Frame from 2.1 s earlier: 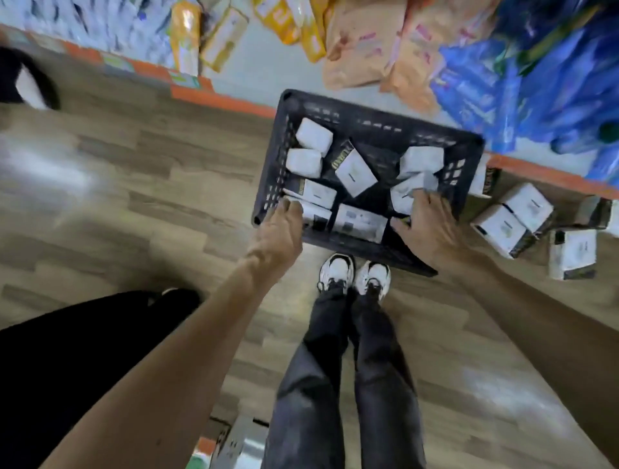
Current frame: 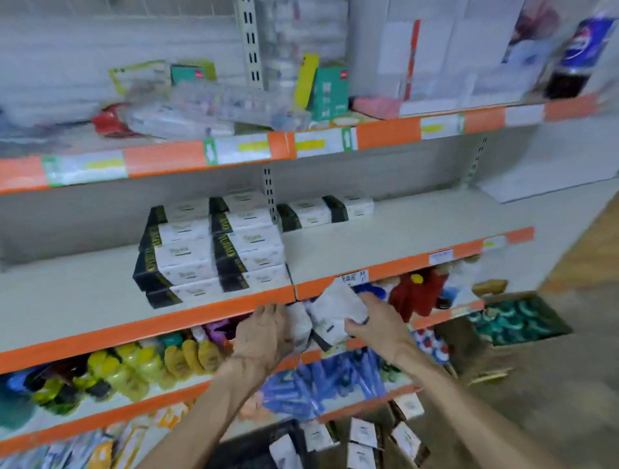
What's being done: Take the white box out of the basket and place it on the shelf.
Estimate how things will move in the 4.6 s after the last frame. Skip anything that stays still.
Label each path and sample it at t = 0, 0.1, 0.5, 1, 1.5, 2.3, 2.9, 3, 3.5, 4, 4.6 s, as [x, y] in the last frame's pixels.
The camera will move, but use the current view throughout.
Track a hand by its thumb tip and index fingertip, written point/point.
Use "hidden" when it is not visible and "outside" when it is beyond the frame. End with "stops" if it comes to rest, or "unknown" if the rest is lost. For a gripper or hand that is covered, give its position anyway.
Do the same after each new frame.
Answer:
white box with black end: hidden [319, 316] [356, 267] [350, 229] [338, 240] [343, 239] [331, 238] [329, 238] [317, 228] stops
white box with black end: [337, 311] [368, 298] [442, 249] [421, 224] [408, 228] [399, 225] [383, 226] [380, 225] [365, 219] stops
right hand: [345, 321]/[350, 304] [375, 305]/[376, 292] [447, 255]/[443, 256] [434, 228]/[431, 232] [415, 228]/[422, 232] [402, 227]/[412, 217] [389, 226]/[396, 215] [384, 227]/[392, 215] [372, 223]/[379, 210] [369, 220]/[376, 208] [394, 240]/[400, 226]

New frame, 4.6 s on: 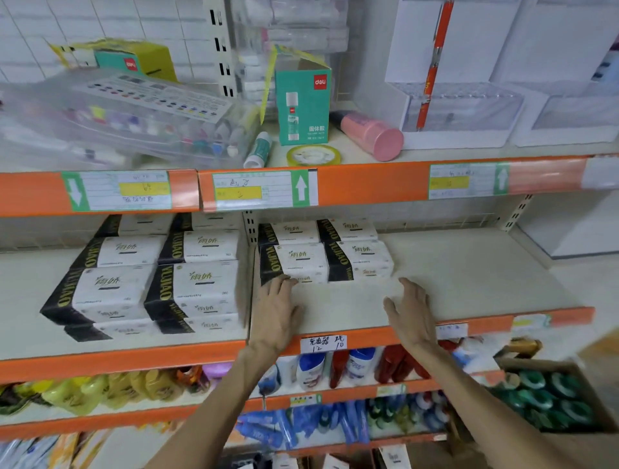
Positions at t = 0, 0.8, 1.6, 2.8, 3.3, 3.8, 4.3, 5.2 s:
left hand: [298, 306]/[295, 281] outside outside outside outside outside outside outside
right hand: [388, 301]/[402, 281] outside/[334, 453] outside outside outside outside outside outside

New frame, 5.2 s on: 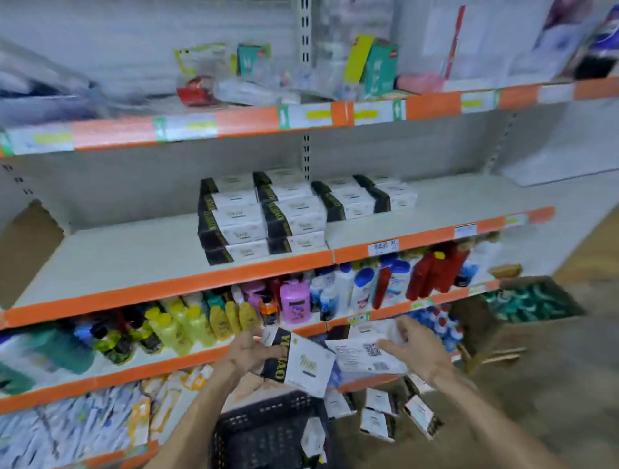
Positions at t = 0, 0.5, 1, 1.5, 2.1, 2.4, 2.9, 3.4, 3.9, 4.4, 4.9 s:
white box with black end: [299, 362] [418, 292] [410, 234] [380, 211] [373, 215] [368, 216] [365, 217] [361, 216] [361, 216] stops
white box with black end: [366, 348] [472, 289] [462, 230] [435, 198] [421, 215] [411, 210] stops
left hand: [285, 349]/[272, 344] [397, 288]/[378, 283] [379, 229]/[371, 244] [351, 207]/[351, 219] [360, 230]/[341, 220] [355, 229]/[333, 225] [352, 231]/[338, 231] [351, 228]/[337, 230] [356, 235]/[340, 234] [388, 250]/[371, 232] [381, 346]/[362, 315]
right hand: [376, 340]/[391, 325] [494, 288]/[501, 276] [487, 229]/[489, 217] [457, 193]/[460, 178] [435, 216]/[433, 203] [427, 213]/[424, 201] [424, 215]/[422, 205] [423, 211]/[419, 204] [428, 216]/[422, 199] [438, 236]/[436, 215] [441, 313]/[432, 288]

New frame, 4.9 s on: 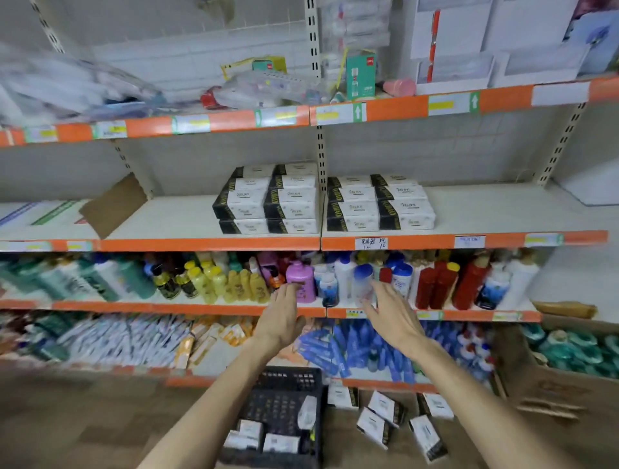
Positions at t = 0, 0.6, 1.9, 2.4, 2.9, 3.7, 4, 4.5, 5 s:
white box with black end: [250, 428] [250, 428] hidden hidden [235, 388] [301, 264] [347, 246] [385, 222] [367, 176]
white box with black end: [281, 444] [281, 444] [278, 448] [276, 445] [274, 394] [351, 266] [429, 256] [451, 235] [412, 178]
left hand: [306, 315]/[299, 287] [199, 375]/[198, 358] unknown
right hand: [365, 299]/[369, 278] [275, 358]/[286, 340] [287, 451]/[284, 431] [281, 449]/[283, 426] [277, 403]/[287, 380] [367, 283]/[371, 253] [441, 272]/[454, 240] [464, 248]/[469, 218] [424, 191]/[419, 162]

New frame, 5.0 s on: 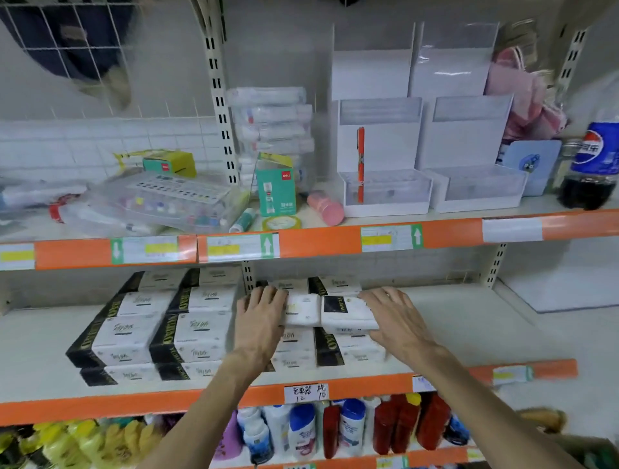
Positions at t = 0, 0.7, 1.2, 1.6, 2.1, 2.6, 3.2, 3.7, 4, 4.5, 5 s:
white box with black end: [293, 310] [290, 326] [284, 319] [286, 315] [286, 315] [284, 313] [285, 283] [281, 278] stops
white box with black end: [351, 312] [354, 329] [348, 317] [342, 314] [345, 312] [347, 309] [338, 279] stops
left hand: [276, 324]/[283, 299] [278, 343]/[256, 323] [275, 331]/[254, 324] [273, 326]/[274, 303] [271, 327]/[273, 305] [269, 329]/[250, 320] [270, 303]/[265, 287] [271, 303]/[259, 276] [271, 316]/[261, 294] [241, 409]/[240, 381] outside
right hand: [368, 330]/[358, 291] [359, 343]/[378, 302] [352, 330]/[381, 299] [351, 331]/[359, 288] [352, 320]/[361, 302] [365, 323]/[377, 305] [354, 300]/[355, 279] [349, 296]/[352, 270] [345, 309]/[352, 282] [310, 390]/[313, 353] outside

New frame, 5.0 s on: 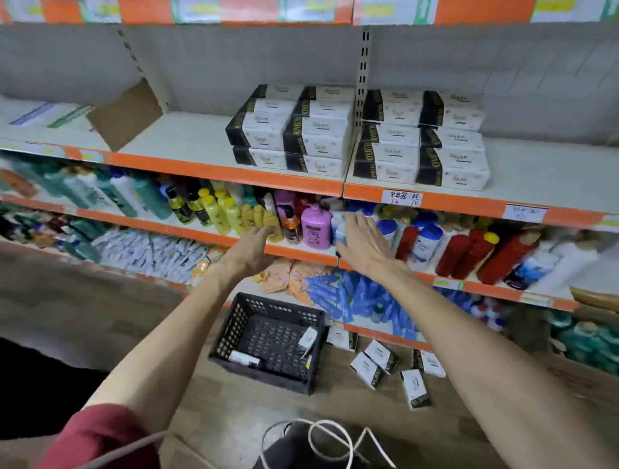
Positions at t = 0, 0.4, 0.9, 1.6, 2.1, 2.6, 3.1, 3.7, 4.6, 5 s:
white box with black end: [246, 360] [246, 360] [246, 360] [243, 358] [252, 357] [248, 304] [265, 218] [411, 146] [404, 129] [408, 135]
white box with black end: [308, 339] [308, 339] [308, 339] [307, 334] [302, 337] [273, 301] [313, 198] [466, 160] [478, 142] [475, 144]
left hand: [271, 258]/[270, 231] [204, 260]/[206, 238] [228, 335]/[230, 326] [252, 362]/[256, 353] [256, 357]/[261, 345] [237, 309]/[242, 290] [255, 224]/[259, 203] [404, 163]/[394, 133] [420, 156]/[418, 126] [396, 151]/[398, 123]
right hand: [341, 239]/[346, 215] [249, 245]/[256, 228] [273, 316]/[278, 307] [302, 354]/[298, 339] [298, 346]/[295, 340] [291, 316]/[286, 296] [318, 209]/[326, 181] [469, 178]/[488, 151] [495, 173]/[485, 138] [472, 156]/[475, 135]

